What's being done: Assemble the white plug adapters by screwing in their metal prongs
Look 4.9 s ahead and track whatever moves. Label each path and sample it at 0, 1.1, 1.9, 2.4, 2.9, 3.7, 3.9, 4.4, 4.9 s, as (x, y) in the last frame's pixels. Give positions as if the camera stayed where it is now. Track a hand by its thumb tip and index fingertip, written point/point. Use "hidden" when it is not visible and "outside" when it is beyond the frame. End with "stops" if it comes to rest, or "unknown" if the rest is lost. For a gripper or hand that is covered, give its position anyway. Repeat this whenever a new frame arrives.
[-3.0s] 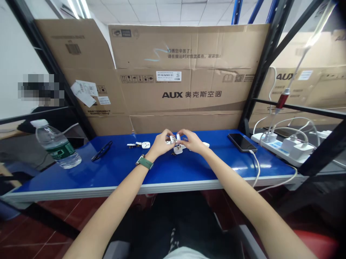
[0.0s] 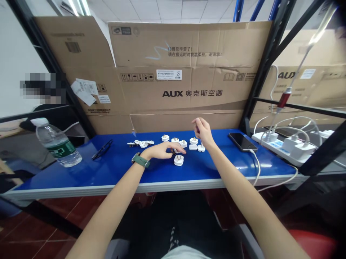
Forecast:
left hand: (177, 156)/(187, 155) (181, 168)/(185, 160) stops

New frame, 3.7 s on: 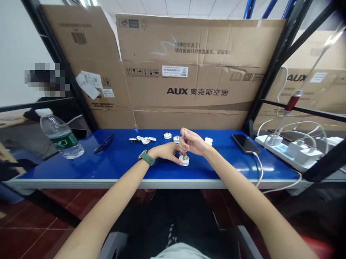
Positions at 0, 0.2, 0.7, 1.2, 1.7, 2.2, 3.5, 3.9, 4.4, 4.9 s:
small screwdriver: (185, 145) (185, 145) (184, 144) (184, 143) (185, 144) (184, 143) (187, 138) (190, 134) (189, 134) (195, 130)
left hand: (183, 166)/(187, 158) (183, 166)/(187, 158) (183, 166)/(188, 158) (183, 166)/(187, 158) (183, 166)/(187, 158) (183, 166)/(187, 158) (183, 166)/(187, 159) (184, 164)/(188, 157) (186, 153)/(185, 155) (173, 149)/(167, 152)
right hand: (184, 133)/(182, 138) (184, 134)/(184, 139) (185, 133)/(184, 141) (184, 133)/(181, 135) (185, 135)/(186, 137) (185, 133)/(179, 135) (188, 127)/(186, 129) (192, 122)/(191, 124) (193, 123)/(192, 124) (198, 120)/(197, 120)

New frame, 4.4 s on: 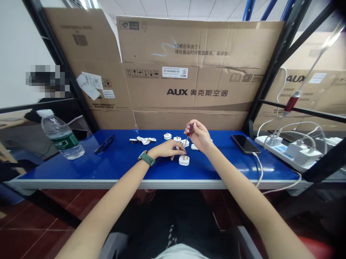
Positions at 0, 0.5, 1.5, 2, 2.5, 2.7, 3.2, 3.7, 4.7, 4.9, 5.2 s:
small screwdriver: (189, 135) (195, 131) (193, 142) (197, 145) (200, 148) (202, 149) hidden hidden (221, 148) (221, 148) hidden
white plug base with prongs: (184, 160) (184, 160) (184, 160) (184, 160) (183, 151) (180, 140) (179, 141) (179, 137) hidden hidden hidden
white plug cover: (184, 163) (184, 163) (184, 163) (184, 163) (184, 154) (181, 142) (180, 141) (181, 137) (202, 143) (202, 143) hidden
left hand: (186, 154)/(185, 155) (173, 150)/(167, 152) (182, 155)/(176, 155) (184, 166)/(186, 159) (182, 156)/(183, 150) (181, 145)/(179, 138) (181, 146)/(177, 140) (180, 142)/(179, 136) (163, 144)/(162, 142) (159, 143)/(158, 141) (153, 142)/(152, 139)
right hand: (192, 123)/(192, 124) (198, 120)/(197, 121) (188, 127)/(188, 129) (180, 145)/(189, 156) (181, 136)/(185, 149) (184, 132)/(182, 138) (180, 145)/(179, 137) (182, 139)/(181, 133) (201, 143)/(205, 139) (200, 142)/(205, 138) (195, 137)/(191, 136)

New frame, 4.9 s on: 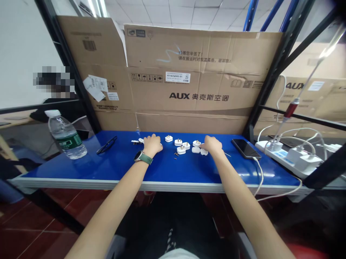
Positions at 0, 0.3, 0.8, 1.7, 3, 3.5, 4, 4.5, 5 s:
small screwdriver: (222, 152) hidden hidden (195, 145) (186, 147) stops
white plug adapter: (181, 150) (181, 150) (181, 150) (186, 161) stops
left hand: (160, 145)/(159, 143) (154, 144)/(154, 141) (185, 153)/(182, 148) (186, 167)/(189, 160) stops
right hand: (201, 145)/(205, 142) (196, 140)/(192, 139) (187, 135)/(187, 138) (205, 121)/(202, 138) (184, 137)/(186, 139) (185, 140)/(187, 142) (186, 137)/(183, 144) (186, 139)/(184, 143) (188, 135)/(187, 139)

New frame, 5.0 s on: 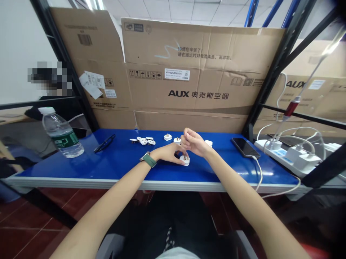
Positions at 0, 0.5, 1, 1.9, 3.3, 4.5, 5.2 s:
small screwdriver: (185, 145) (186, 143) (191, 136) (187, 144) (188, 141) (186, 144) (187, 140)
right hand: (187, 133)/(187, 137) (187, 130)/(182, 137) (193, 125)/(192, 130) (187, 130)/(186, 138) (190, 129)/(189, 137) (184, 137)/(185, 137) (189, 130)/(184, 133)

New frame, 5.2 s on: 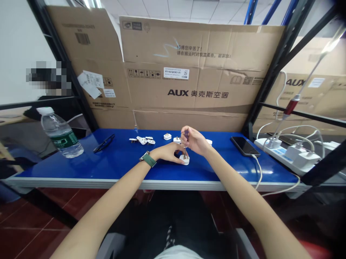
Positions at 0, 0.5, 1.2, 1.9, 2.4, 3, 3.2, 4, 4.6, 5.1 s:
small screwdriver: (187, 140) (195, 132) (196, 132) (196, 132) (196, 133) (196, 133) (196, 133) (197, 132) hidden hidden
white plug adapter: (185, 160) (184, 160) (185, 160) (185, 160) (184, 159) (183, 157) (182, 156) (185, 161) (179, 135) (179, 138)
left hand: (184, 165)/(188, 158) (187, 161)/(189, 154) (179, 150)/(182, 152) (186, 165)/(188, 159) (185, 165)/(187, 158) (184, 163)/(186, 157) (182, 161)/(185, 155) (184, 167)/(189, 161) (183, 138)/(180, 131) (183, 143)/(177, 138)
right hand: (188, 129)/(183, 132) (202, 118)/(195, 125) (208, 116)/(202, 125) (207, 116)/(200, 127) (206, 116)/(200, 127) (206, 117)/(199, 127) (206, 117)/(199, 127) (205, 117)/(197, 127) (184, 132)/(184, 133) (179, 141)/(179, 136)

